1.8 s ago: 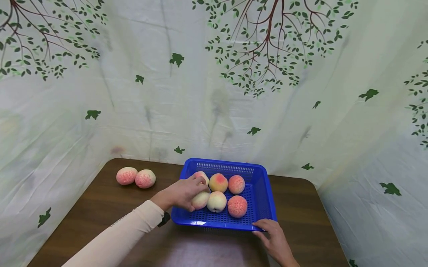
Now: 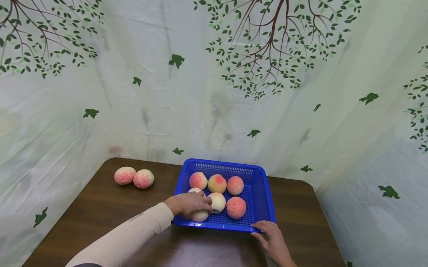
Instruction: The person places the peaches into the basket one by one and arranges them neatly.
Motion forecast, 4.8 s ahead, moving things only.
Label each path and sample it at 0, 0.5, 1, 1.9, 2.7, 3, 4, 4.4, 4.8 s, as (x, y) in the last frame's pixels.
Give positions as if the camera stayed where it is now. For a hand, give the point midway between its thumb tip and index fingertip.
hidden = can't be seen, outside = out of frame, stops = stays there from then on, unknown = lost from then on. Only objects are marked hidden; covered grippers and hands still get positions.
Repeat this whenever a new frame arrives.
cream and pink peach: (199, 212) (198, 212) (201, 212) (205, 212) stops

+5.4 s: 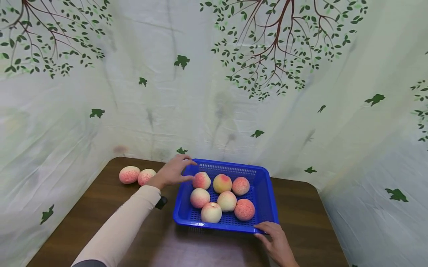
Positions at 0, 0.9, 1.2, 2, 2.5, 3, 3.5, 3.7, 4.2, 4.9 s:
pink speckled cream peach: (147, 178) (147, 178) (150, 178) (149, 183) (152, 179) (158, 172) (185, 176) (199, 182) (225, 198) (233, 213)
left hand: (189, 171) (150, 175) (147, 177) (148, 181) (148, 176) (155, 170) (182, 177) (196, 182) (222, 199) (229, 213)

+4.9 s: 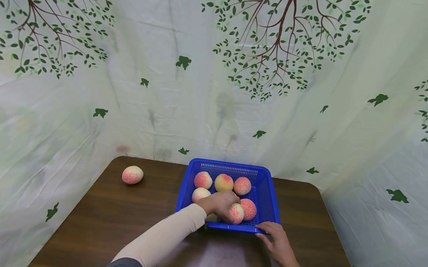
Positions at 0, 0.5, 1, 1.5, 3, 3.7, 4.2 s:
left hand: (230, 212) (233, 213) (232, 213) (232, 214) (237, 215) (238, 212) (194, 171)

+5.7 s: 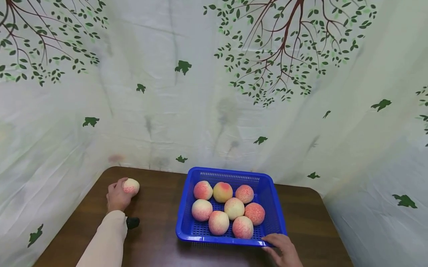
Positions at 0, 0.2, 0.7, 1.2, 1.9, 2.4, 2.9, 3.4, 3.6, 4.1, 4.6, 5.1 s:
pink speckled cream peach: (129, 188) (129, 188) (128, 192) (121, 196) (139, 183) (173, 180) (218, 191) (247, 201) (256, 206) (267, 217) (267, 224) (267, 227)
left hand: (125, 186) (125, 186) (123, 190) (114, 193) (133, 180) (168, 178) (214, 190) (244, 200) (252, 205) (263, 216) (263, 223) (263, 222)

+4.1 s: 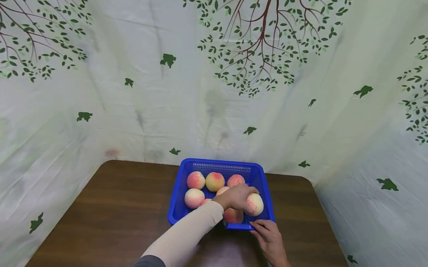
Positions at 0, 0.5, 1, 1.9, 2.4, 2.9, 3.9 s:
pink speckled cream peach: (253, 204) (254, 210) (254, 213) stops
left hand: (250, 203) (251, 210) (251, 209) (250, 211) (249, 213) stops

